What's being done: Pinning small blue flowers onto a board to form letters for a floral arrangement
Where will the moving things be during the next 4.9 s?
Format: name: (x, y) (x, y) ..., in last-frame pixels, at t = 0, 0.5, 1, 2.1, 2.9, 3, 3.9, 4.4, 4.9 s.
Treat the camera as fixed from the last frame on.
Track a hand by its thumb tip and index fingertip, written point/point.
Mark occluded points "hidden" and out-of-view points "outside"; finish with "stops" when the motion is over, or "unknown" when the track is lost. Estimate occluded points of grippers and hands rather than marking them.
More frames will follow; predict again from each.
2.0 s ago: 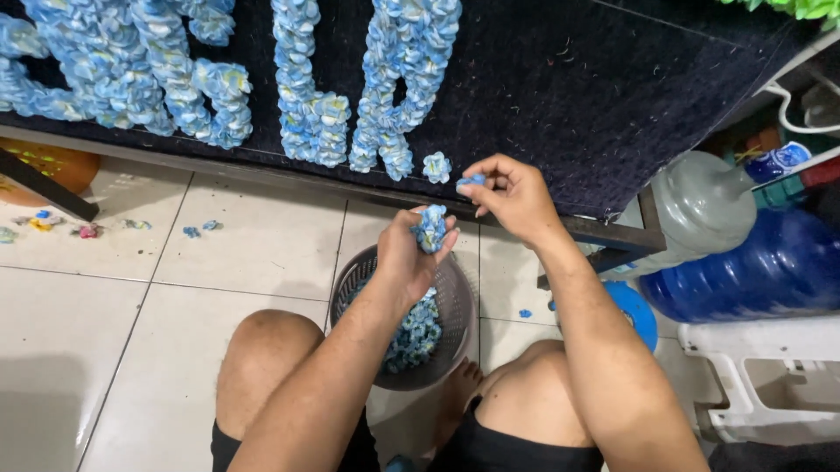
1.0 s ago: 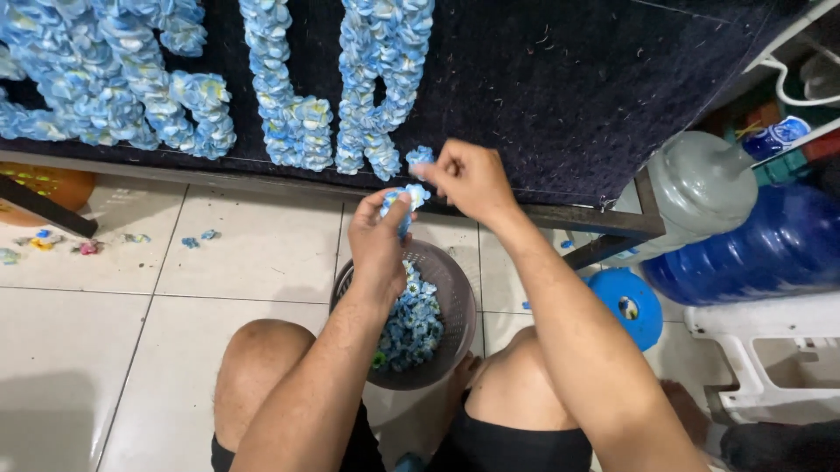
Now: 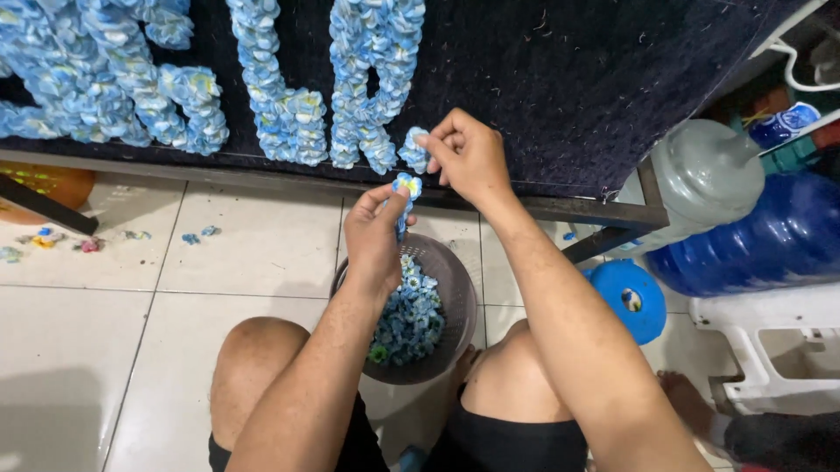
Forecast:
handful of small blue flowers: (404, 205) (406, 203) (401, 201) (384, 194) (396, 198) (398, 193) (389, 195) (391, 191) (392, 186)
small blue flower: hidden (436, 154) (415, 143) hidden hidden hidden hidden hidden hidden
small blue flower with yellow center: (408, 186) (411, 186) (409, 182) (415, 136) hidden hidden hidden hidden hidden
small blue flower: hidden hidden hidden (396, 164) (419, 134) (419, 128) hidden hidden hidden
small blue flower: hidden hidden hidden hidden hidden hidden hidden (442, 134) (419, 116)
left hand: (406, 189)/(404, 186) (409, 191)/(408, 186) (405, 183)/(402, 181) (391, 166)/(389, 165) (401, 176)/(400, 172) (400, 172)/(398, 173) (403, 169)/(397, 151) (418, 123)/(413, 120) (398, 161)/(397, 162)
right hand: (422, 139)/(427, 142) (439, 156)/(436, 146) (424, 145)/(440, 147) (422, 147)/(432, 151) (425, 131)/(425, 122) (422, 122)/(434, 126) (418, 119)/(441, 125) (445, 138)/(441, 122) (422, 113)/(437, 120)

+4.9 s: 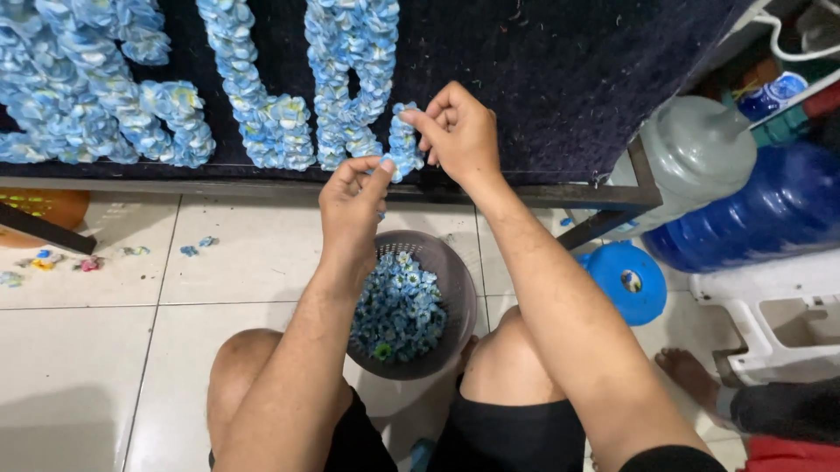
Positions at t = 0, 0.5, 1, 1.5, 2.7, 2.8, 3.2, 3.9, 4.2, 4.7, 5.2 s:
handful of small blue flowers: (382, 187) (398, 166) (395, 168) (392, 169) hidden hidden hidden hidden hidden hidden hidden
handful of small blue flowers: hidden hidden hidden hidden hidden hidden hidden hidden (415, 310) (420, 243) (398, 175)
small blue flower: hidden (420, 130) (408, 104) hidden hidden hidden hidden hidden hidden hidden hidden
small blue flower: hidden hidden (409, 159) (417, 100) hidden hidden hidden hidden hidden hidden hidden
left hand: (386, 162)/(385, 163) (407, 168)/(396, 154) (399, 162)/(398, 160) (399, 169)/(395, 162) (402, 122)/(394, 85) (394, 128)/(393, 105) (436, 310)/(430, 294) (411, 337)/(410, 334) (423, 285)/(423, 287) (421, 225)/(436, 204) (401, 167)/(400, 152)
right hand: (406, 113)/(422, 118) (427, 130)/(422, 117) (403, 176)/(413, 161) (416, 100)/(416, 97) (413, 70)/(440, 80) (420, 81)/(450, 94) (423, 190)/(438, 184) (433, 219)/(432, 213) (441, 221)/(439, 213) (445, 207)/(434, 188) (425, 198)/(422, 175)

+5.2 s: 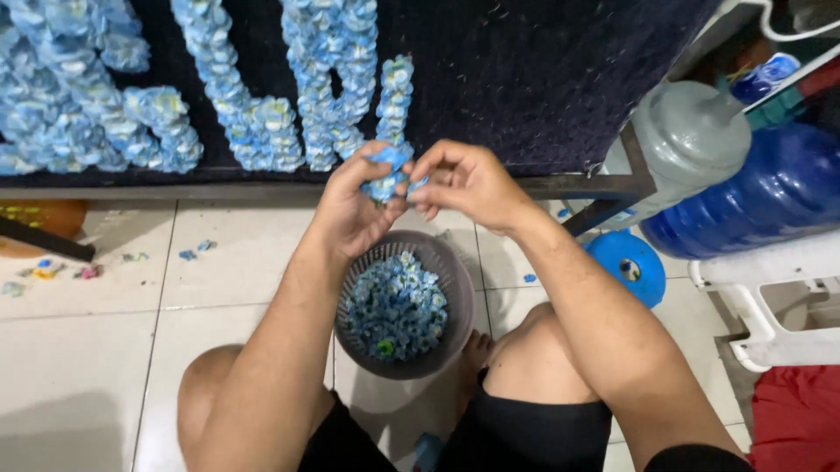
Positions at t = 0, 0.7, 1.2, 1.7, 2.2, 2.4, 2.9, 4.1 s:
handful of small blue flowers: (386, 174) (355, 137) (377, 126) (375, 143) (367, 150) (359, 150) (364, 150) (392, 178)
small blue flower: (419, 185) (427, 87) (396, 49) (395, 49) hidden hidden hidden hidden
small blue flower: hidden (366, 115) (387, 105) (419, 65) (400, 47) (401, 41) stops
left hand: (389, 167)/(388, 151) (368, 116)/(354, 119) (391, 104)/(386, 70) (376, 113)/(371, 92) (380, 114)/(372, 119) (367, 107)/(359, 112) (359, 102)/(367, 122) (403, 120)/(409, 111)
right hand: (413, 196)/(409, 174) (429, 87)/(423, 72) (397, 49)/(417, 72) (420, 67)/(412, 60) (405, 43)/(409, 39) (402, 39)/(408, 45) (390, 104)/(397, 94) (411, 85)/(410, 69)

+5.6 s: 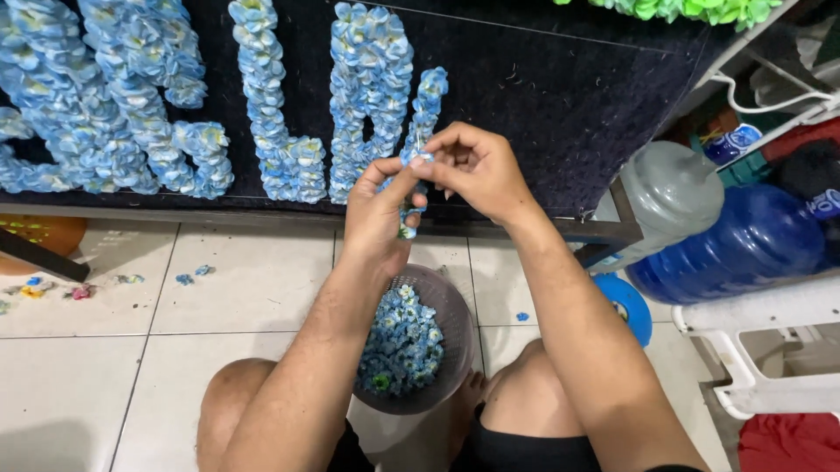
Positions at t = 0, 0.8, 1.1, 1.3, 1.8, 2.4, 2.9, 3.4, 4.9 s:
handful of small blue flowers: (404, 214) (407, 215) (408, 230) (406, 224) (409, 224) stops
small blue flower: (420, 157) (434, 157) (437, 163) (438, 162) (438, 168) (443, 161) (440, 164) (442, 165) (446, 171)
left hand: (422, 161)/(412, 163) (409, 168)/(417, 162) (392, 201)/(401, 204) (398, 200)/(408, 185) (410, 203)/(413, 190) (421, 187)/(413, 189) (428, 182)/(420, 191) (422, 190)/(411, 198) (417, 201)/(418, 201)
right hand: (418, 169)/(426, 150) (436, 156)/(439, 146) (437, 165)/(434, 150) (434, 166)/(432, 147) (436, 172)/(434, 154) (442, 164)/(440, 146) (442, 166)/(441, 148) (445, 168)/(444, 151) (448, 174)/(447, 155)

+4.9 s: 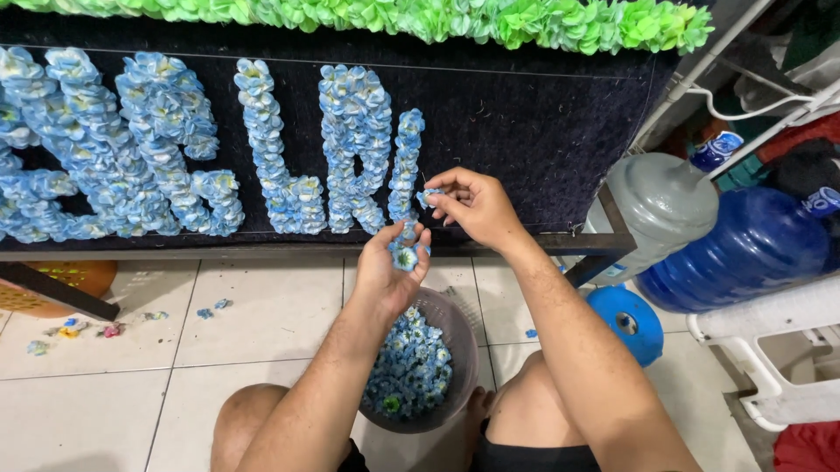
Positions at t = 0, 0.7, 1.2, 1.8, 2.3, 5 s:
handful of small blue flowers: (404, 249) (411, 246) (415, 248) (415, 248) (417, 248) (404, 208)
small blue flower: hidden (412, 217) (418, 218) (418, 218) (418, 217) (406, 200)
left hand: (405, 225)/(407, 225) (417, 221)/(420, 215) (424, 221)/(427, 215) (425, 221)/(427, 215) (425, 221)/(427, 214) (408, 201)/(412, 194)
right hand: (431, 200)/(429, 183) (431, 199)/(428, 184) (434, 200)/(431, 184) (436, 199)/(432, 184) (436, 199)/(432, 182) (436, 184)/(432, 179)

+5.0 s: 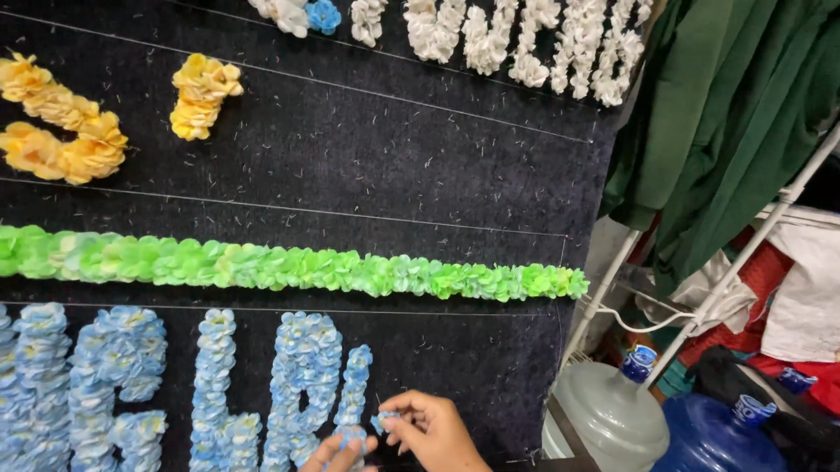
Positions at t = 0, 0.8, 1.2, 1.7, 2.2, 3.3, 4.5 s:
handful of small blue flowers: (349, 443) (320, 440) (322, 429) (326, 431) (328, 450) (331, 459) hidden
small blue flower: (385, 421) (373, 371) (367, 353) (358, 343) stops
small blue flower: (352, 434) (330, 415) (332, 406) (338, 409) (352, 410) (374, 412) (380, 413)
left hand: (354, 436)/(359, 426) (338, 411)/(331, 406) (334, 407)/(333, 400) (344, 402)/(336, 408) (343, 407)/(347, 405) (340, 405)/(351, 405) (351, 375)/(343, 351)
right hand: (383, 417)/(380, 410) (375, 374)/(370, 363) (368, 360)/(362, 352) (359, 340)/(372, 352) (357, 402)/(362, 398) (376, 414)/(370, 409) (381, 410)/(375, 406)

